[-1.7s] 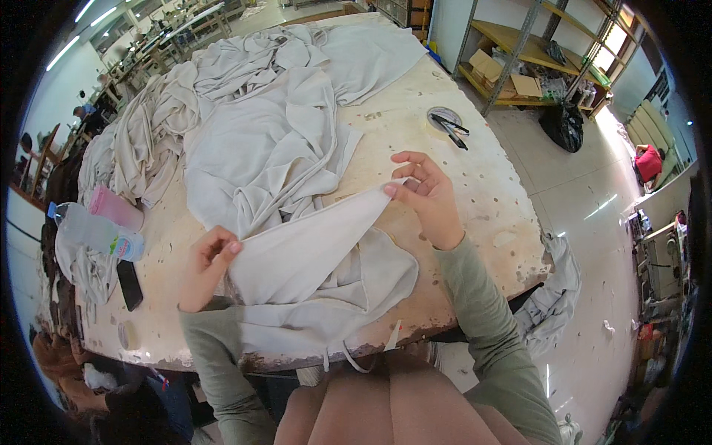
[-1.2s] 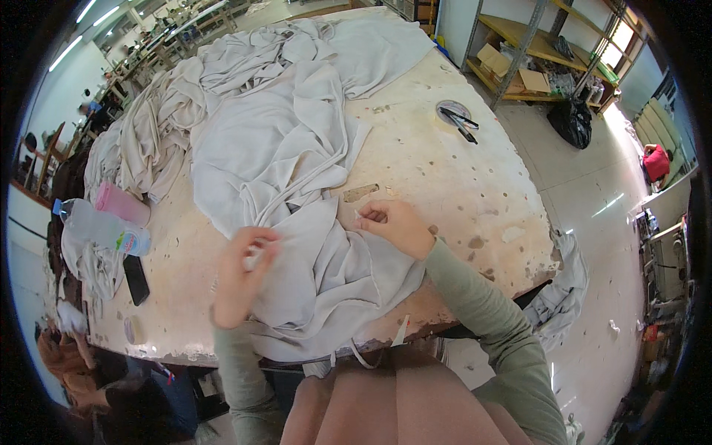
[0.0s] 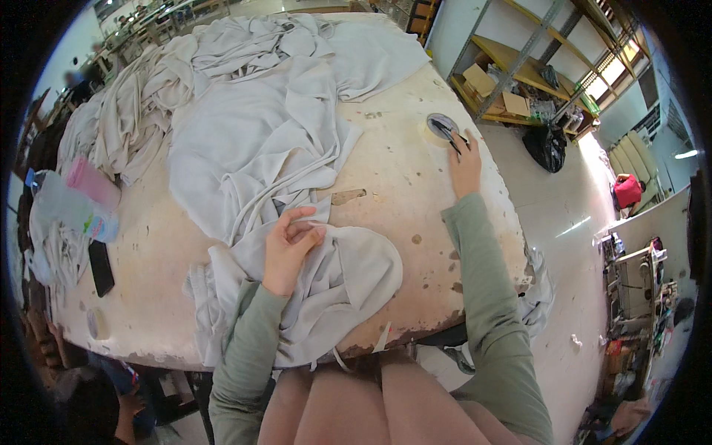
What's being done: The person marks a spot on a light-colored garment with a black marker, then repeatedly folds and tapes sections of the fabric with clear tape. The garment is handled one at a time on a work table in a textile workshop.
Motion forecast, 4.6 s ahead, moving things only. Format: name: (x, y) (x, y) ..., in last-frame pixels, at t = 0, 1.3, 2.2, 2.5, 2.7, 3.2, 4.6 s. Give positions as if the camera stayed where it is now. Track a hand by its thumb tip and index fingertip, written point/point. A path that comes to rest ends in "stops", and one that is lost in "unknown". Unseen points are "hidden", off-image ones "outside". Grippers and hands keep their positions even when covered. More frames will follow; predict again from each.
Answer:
light grey drawstring trousers: (328, 284) (308, 297) (308, 297) (308, 297) (308, 297) (323, 295) (326, 296)
masking tape roll: (441, 129) (353, 200) (309, 223) (361, 260) (351, 236) (461, 167) (459, 171)
piece of masking tape: hidden hidden hidden (411, 172) (350, 184) hidden (340, 218)
left hand: (318, 227)/(315, 213) (303, 217)/(315, 205) (333, 253)/(341, 238) (369, 298)/(382, 294) (342, 257)/(340, 225) (343, 218)/(337, 188) (342, 224)/(340, 219)
right hand: (451, 149)/(455, 130) (380, 191)/(372, 173) (347, 235)/(358, 225) (402, 165)/(406, 158) (364, 210)/(368, 177) (448, 166)/(477, 136) (352, 218)/(352, 209)

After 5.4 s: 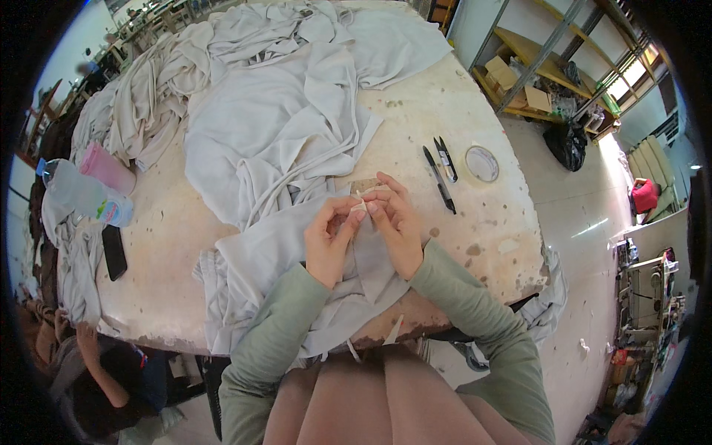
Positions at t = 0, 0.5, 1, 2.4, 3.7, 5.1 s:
light grey drawstring trousers: (343, 289) (341, 291) (341, 291) (327, 284) (300, 273) (295, 258)
piece of masking tape: (360, 205) (359, 206) (360, 208) (541, 170) hidden (246, 164)
left hand: (360, 216)/(356, 206) (357, 215)/(350, 209) (353, 214)/(354, 206) (299, 334)/(293, 316) (177, 293)/(163, 277) (257, 169)/(264, 162)
right hand: (371, 208)/(367, 195) (367, 212)/(361, 208) (368, 216)/(367, 201) (554, 154)/(554, 156) (532, 144)/(516, 129) (324, 247)/(316, 240)

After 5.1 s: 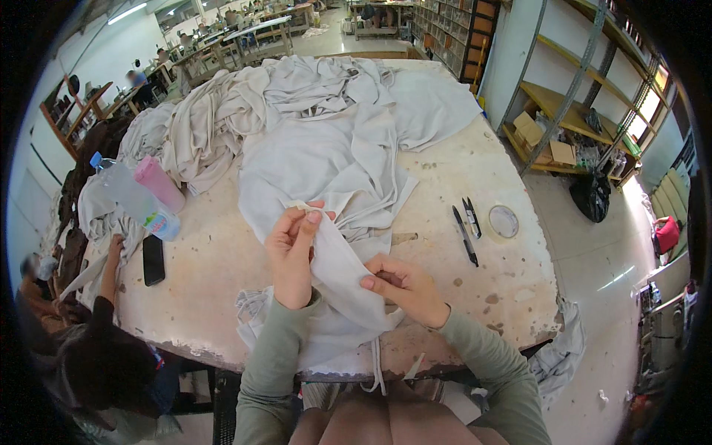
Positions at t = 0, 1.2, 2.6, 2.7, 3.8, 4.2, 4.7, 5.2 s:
light grey drawstring trousers: (339, 289) (337, 305) (337, 314) (338, 313) (321, 315) stops
masking tape roll: (502, 221) (502, 221) (502, 221) (502, 221) (404, 319) (370, 326) (346, 332) (407, 389)
piece of masking tape: (305, 208) (284, 206) hidden hidden hidden hidden hidden hidden
piece of masking tape: hidden hidden hidden hidden hidden hidden (363, 385) (514, 261)
left hand: (314, 213)/(320, 208) (364, 267)/(364, 265) (236, 279)/(238, 285) (251, 284)/(251, 289) (381, 346)/(380, 312) (387, 365)/(369, 314) (350, 371)/(356, 357) (418, 410)/(424, 423)
right hand: (363, 284)/(356, 278) (393, 254)/(389, 261) (459, 257)/(460, 258) (459, 257)/(461, 258) (436, 289)/(401, 283) (386, 347)/(381, 328) (379, 414)/(376, 410) (503, 257)/(515, 234)

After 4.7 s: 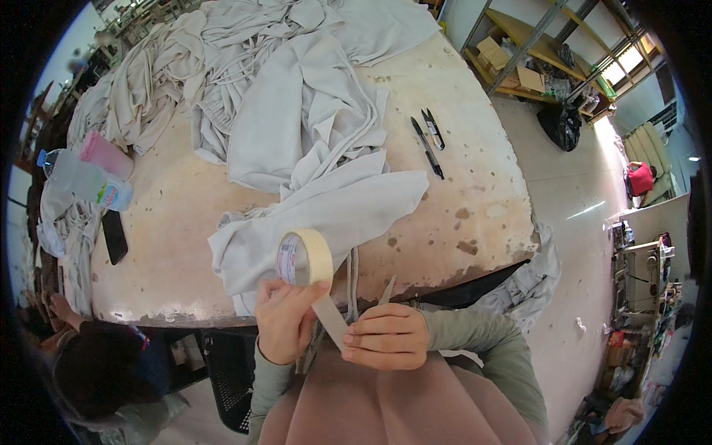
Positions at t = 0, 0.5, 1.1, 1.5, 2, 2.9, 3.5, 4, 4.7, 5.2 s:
light grey drawstring trousers: (323, 220) (323, 220) (328, 228) (328, 226) (328, 231) (320, 219) (323, 222) (301, 223) stops
masking tape roll: (305, 261) (380, 319) (469, 176) (471, 171) (471, 171) (471, 171) (466, 160) (367, 218) (346, 236) (402, 300)
piece of masking tape: (333, 320) (484, 170) (401, 168) (356, 170) (344, 191) (374, 180) (362, 178) stops
piece of masking tape: hidden hidden hidden hidden hidden hidden hidden hidden (362, 268) (458, 181)
left hand: (318, 306)/(320, 289) (397, 342)/(405, 356) (336, 209)/(329, 187) (333, 191)/(338, 192) (340, 198)/(341, 195) (291, 187)/(289, 195) (284, 175)/(284, 179) (330, 204)/(348, 200) (354, 264)/(358, 245) (416, 317)/(438, 313)
right hand: (355, 351)/(351, 348) (473, 165)/(485, 141) (460, 173)/(467, 158) (364, 170)/(361, 160) (350, 184)/(348, 175) (378, 168)/(380, 165) (445, 160)/(456, 151) (420, 203)/(391, 203) (364, 289)/(368, 277) (450, 172)/(456, 161)

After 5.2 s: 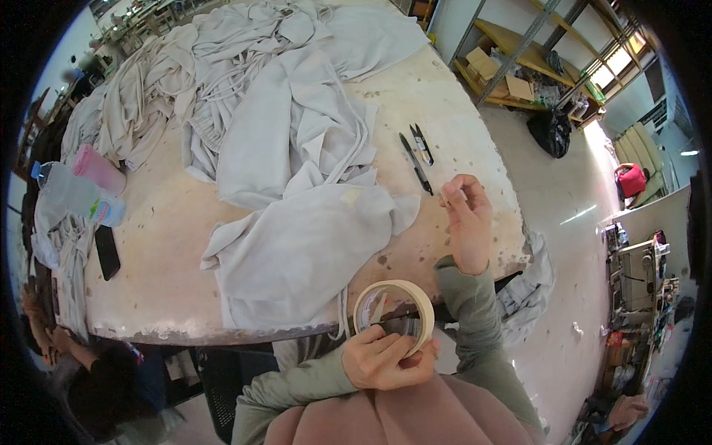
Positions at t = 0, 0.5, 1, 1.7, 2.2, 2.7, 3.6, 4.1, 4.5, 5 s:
light grey drawstring trousers: (306, 250) (333, 238) (319, 239) (329, 243) (314, 221) (295, 209) (332, 267) (309, 278) (342, 275) (339, 289)
masking tape roll: (393, 318) (468, 183) (455, 176) stops
piece of masking tape: (447, 198) (389, 198) (332, 199) (337, 204) (317, 190) hidden hidden hidden hidden hidden
left hand: (408, 334)/(429, 330) (315, 190)/(328, 171) (318, 207)/(312, 192) (334, 217)/(322, 212) (273, 190)/(261, 190) (241, 188)/(234, 184) (271, 289)/(256, 264) (304, 305)/(295, 286) (300, 326)/(299, 310) (351, 249)/(349, 244)
right hand: (439, 189)/(445, 178) (452, 192)/(467, 168) (344, 208)/(338, 190) (341, 198)/(339, 181) (370, 193)/(371, 193) (394, 169)/(393, 153) (411, 228)/(391, 207) (444, 188)/(441, 177) (473, 216)/(477, 205) (367, 249)/(369, 239)

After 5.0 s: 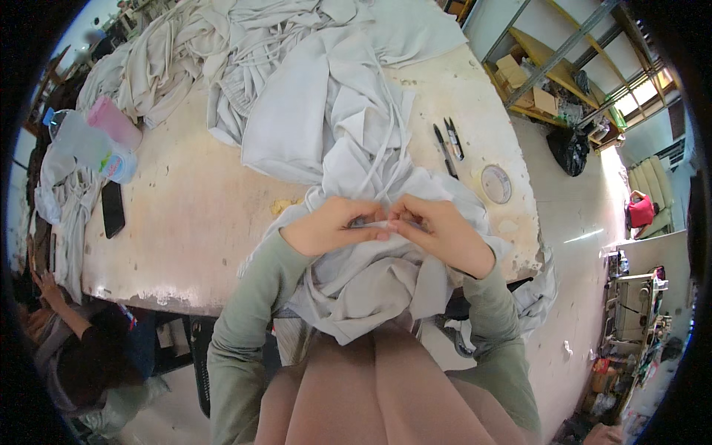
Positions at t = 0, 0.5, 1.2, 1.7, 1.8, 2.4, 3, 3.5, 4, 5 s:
light grey drawstring trousers: (373, 267) (362, 237) (355, 225) (357, 219) (356, 218) (353, 206) (363, 211) (355, 223) (352, 227) (369, 234)
left hand: (379, 231)/(377, 225) (278, 172)/(277, 189) (244, 171)/(252, 175) (236, 169)/(242, 174) (231, 161)/(235, 171) (248, 145)/(249, 154) (329, 257)/(324, 241) (318, 294)/(312, 292) (316, 301)/(317, 311) (357, 178)/(354, 169)
right hand: (395, 233)/(397, 223) (449, 220)/(449, 212) (497, 182)/(495, 182) (516, 182)/(516, 179) (512, 181)/(514, 179) (490, 115)/(496, 100) (484, 121)/(492, 112) (504, 125)/(509, 118) (509, 126)/(515, 119) (389, 170)/(392, 161)

